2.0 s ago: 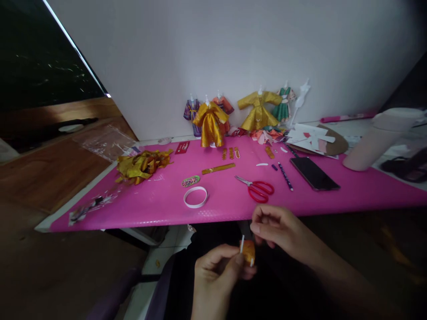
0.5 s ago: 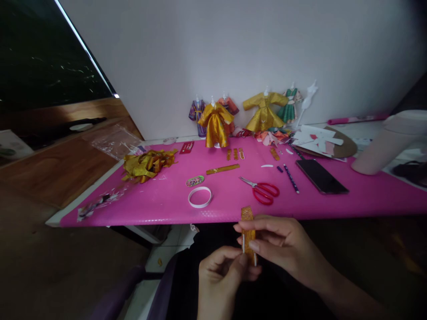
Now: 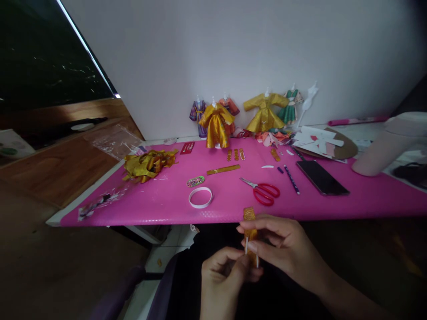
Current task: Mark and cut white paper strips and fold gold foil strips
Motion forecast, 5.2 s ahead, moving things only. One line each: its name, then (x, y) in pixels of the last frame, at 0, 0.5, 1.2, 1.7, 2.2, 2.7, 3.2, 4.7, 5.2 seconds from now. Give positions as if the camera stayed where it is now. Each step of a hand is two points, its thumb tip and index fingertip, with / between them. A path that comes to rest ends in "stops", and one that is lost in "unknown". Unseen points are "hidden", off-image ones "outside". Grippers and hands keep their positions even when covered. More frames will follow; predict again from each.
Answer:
gold foil strip with white edges: (251, 236) (251, 237) (251, 237) (255, 239) (252, 243) (250, 237) (240, 207) (239, 195) (239, 195)
white tape roll: (200, 197) (200, 197) (200, 197) (200, 197) (200, 197) (200, 197) (200, 197) (199, 197) (212, 222)
red-handled scissors: (261, 190) (261, 190) (261, 190) (261, 190) (261, 190) (261, 190) (261, 190) (259, 188) (260, 204)
left hand: (253, 252)/(253, 265) (254, 252)/(254, 264) (256, 254)/(252, 263) (256, 253)/(255, 270) (242, 243)/(256, 260) (250, 245)/(253, 255) (249, 248)/(243, 242) (208, 204)/(209, 207) (206, 235)/(208, 242)
right hand: (248, 244)/(240, 231) (248, 245)/(241, 230) (249, 244)/(241, 231) (249, 242)/(242, 227) (249, 228)/(245, 220) (243, 230)/(238, 221) (232, 194)/(231, 191) (259, 189)/(260, 186) (271, 203)/(258, 194)

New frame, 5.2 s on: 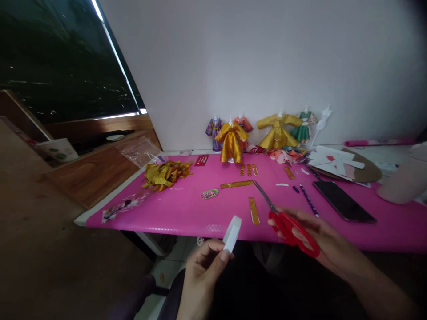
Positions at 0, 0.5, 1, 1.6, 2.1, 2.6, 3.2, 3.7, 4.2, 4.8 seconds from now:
white tape roll: (232, 236) (248, 271) (240, 250) (234, 258) (218, 258) (212, 259) (218, 258) (221, 257) stops
red-handled scissors: (284, 222) (284, 270) (268, 277) (265, 291) (276, 274) (271, 289) (264, 310) (265, 306) stops
left hand: (227, 249)/(228, 256) (228, 263)/(231, 273) (220, 261)/(224, 266) (244, 271)/(235, 243) (231, 266)/(222, 236) (217, 273)/(209, 239) (224, 275)/(215, 240) (226, 278)/(217, 242) stops
right hand: (292, 223)/(278, 212) (273, 289)/(260, 248) (268, 279)/(253, 260) (263, 293)/(244, 272) (264, 302)/(251, 262) unknown

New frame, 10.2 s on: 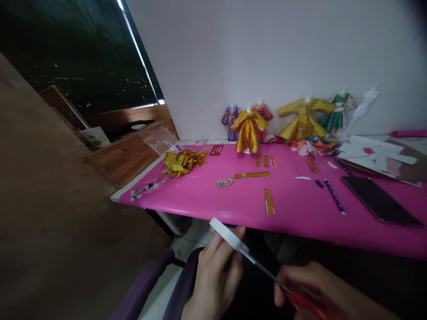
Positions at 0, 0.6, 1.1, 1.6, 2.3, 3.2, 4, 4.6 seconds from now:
white tape roll: (230, 236) (220, 232) (260, 242) (265, 240) (258, 248) (263, 253) (267, 255) (247, 242)
red-handled scissors: hidden (300, 262) (297, 263) (308, 260) (287, 277) (312, 267) (311, 262) (307, 273)
left hand: (234, 254)/(245, 230) (224, 243)/(216, 219) (265, 272)/(250, 228) (238, 256)/(243, 275) (264, 258)/(256, 243) (279, 268)/(274, 260) (280, 269)/(281, 259) (256, 258)/(252, 242)

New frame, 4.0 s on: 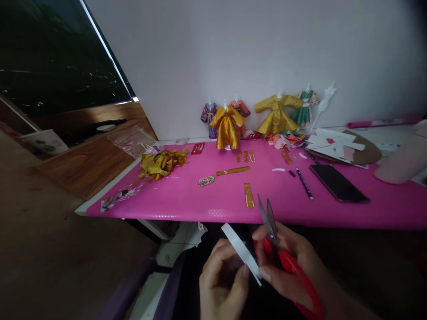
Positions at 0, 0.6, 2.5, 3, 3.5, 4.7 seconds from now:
white tape roll: (241, 252) (220, 243) (216, 239) (215, 238) (210, 236) (237, 247)
red-handled scissors: (280, 252) (273, 264) (275, 282) (273, 281) (271, 280) (277, 248)
left hand: (251, 264)/(251, 254) (230, 257)/(224, 241) (221, 256)/(227, 244) (222, 254)/(229, 244) (220, 253)/(221, 241) (205, 260)/(204, 257)
right hand: (263, 272)/(256, 245) (288, 274)/(258, 277) (278, 307)/(265, 303) unknown

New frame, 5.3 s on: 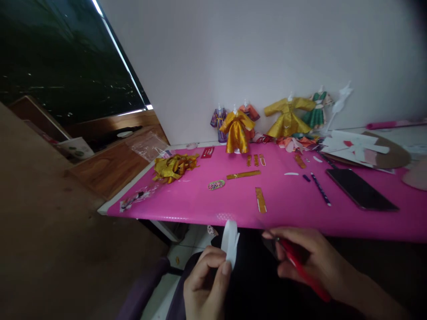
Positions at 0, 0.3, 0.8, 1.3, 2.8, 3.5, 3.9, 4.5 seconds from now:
white tape roll: (230, 244) (224, 244) (225, 245) (226, 247) (226, 243) (213, 200) stops
red-handled scissors: (291, 256) (278, 262) (279, 263) (279, 263) (281, 257) (279, 238) (274, 242) (274, 243)
small white tape piece: hidden hidden hidden hidden (237, 233) (243, 215) (239, 222) (240, 219)
left hand: (228, 261)/(229, 277) (225, 261)/(226, 276) (226, 262)/(228, 278) (228, 263)/(230, 277) (229, 257)/(231, 272) (223, 204)/(222, 202) (233, 215)/(238, 228) (239, 221)/(237, 227)
right hand: (270, 270)/(264, 240) (272, 281)/(259, 250) (278, 278)/(262, 252) (278, 278)/(263, 252) (278, 261)/(266, 247) (273, 239)/(267, 228) (274, 246)/(265, 232) (272, 249)/(262, 236)

